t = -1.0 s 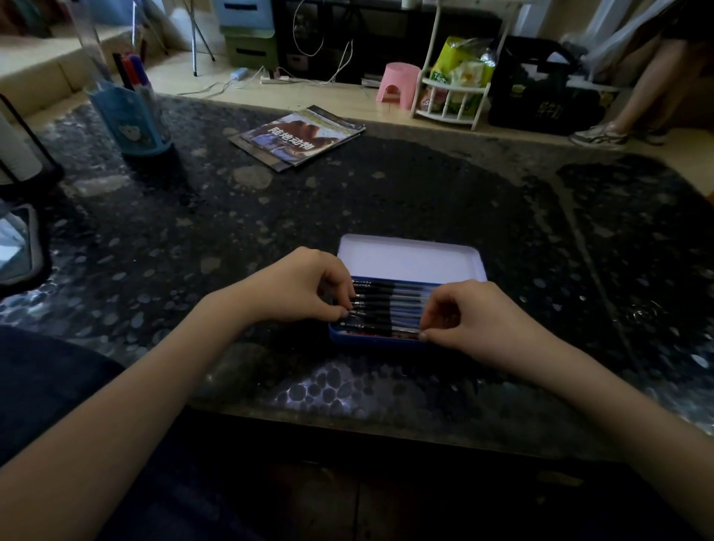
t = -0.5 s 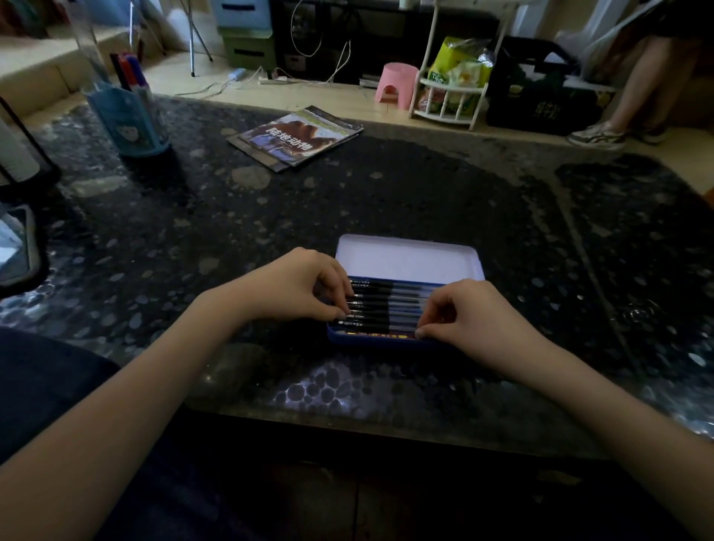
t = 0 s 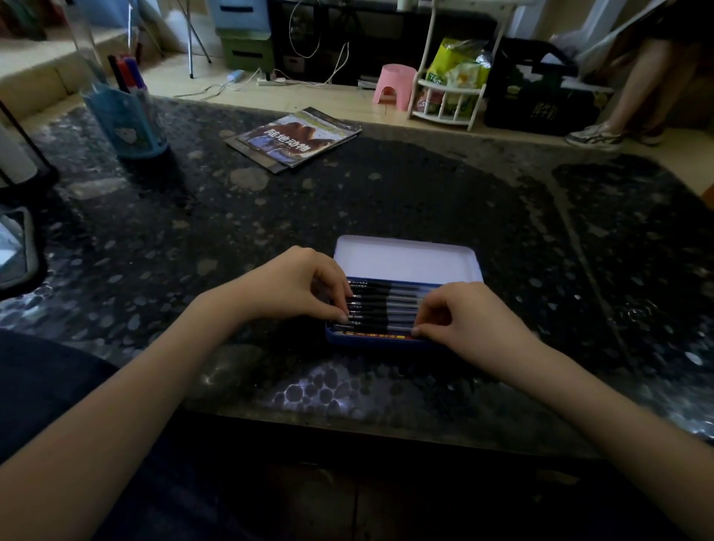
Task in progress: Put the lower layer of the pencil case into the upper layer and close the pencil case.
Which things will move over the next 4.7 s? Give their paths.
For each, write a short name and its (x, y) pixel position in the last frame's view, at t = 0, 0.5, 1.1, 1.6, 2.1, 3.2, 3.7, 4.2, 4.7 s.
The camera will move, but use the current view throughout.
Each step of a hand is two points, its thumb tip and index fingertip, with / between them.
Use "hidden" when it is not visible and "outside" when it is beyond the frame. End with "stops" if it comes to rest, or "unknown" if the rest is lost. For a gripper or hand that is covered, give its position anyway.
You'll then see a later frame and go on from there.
blue tin pencil case with picture lid: (413, 310) (413, 310) (415, 311) (414, 309) (415, 313) (405, 316) (405, 319) (296, 259) (196, 185)
left hand: (346, 320)/(349, 313) (336, 283)/(351, 275) (349, 328)/(367, 276) (337, 270)/(338, 245) (322, 224)/(340, 236) (397, 345)/(399, 262) (396, 350)/(396, 269) (287, 284)/(283, 215) (194, 207)/(178, 159)
right hand: (409, 328)/(418, 330) (458, 271)/(453, 267) (437, 312)/(451, 272) (471, 262)/(484, 244) (515, 217)/(489, 242) (410, 347)/(414, 268) (406, 347)/(407, 277) (300, 278)/(294, 222) (202, 192)/(193, 160)

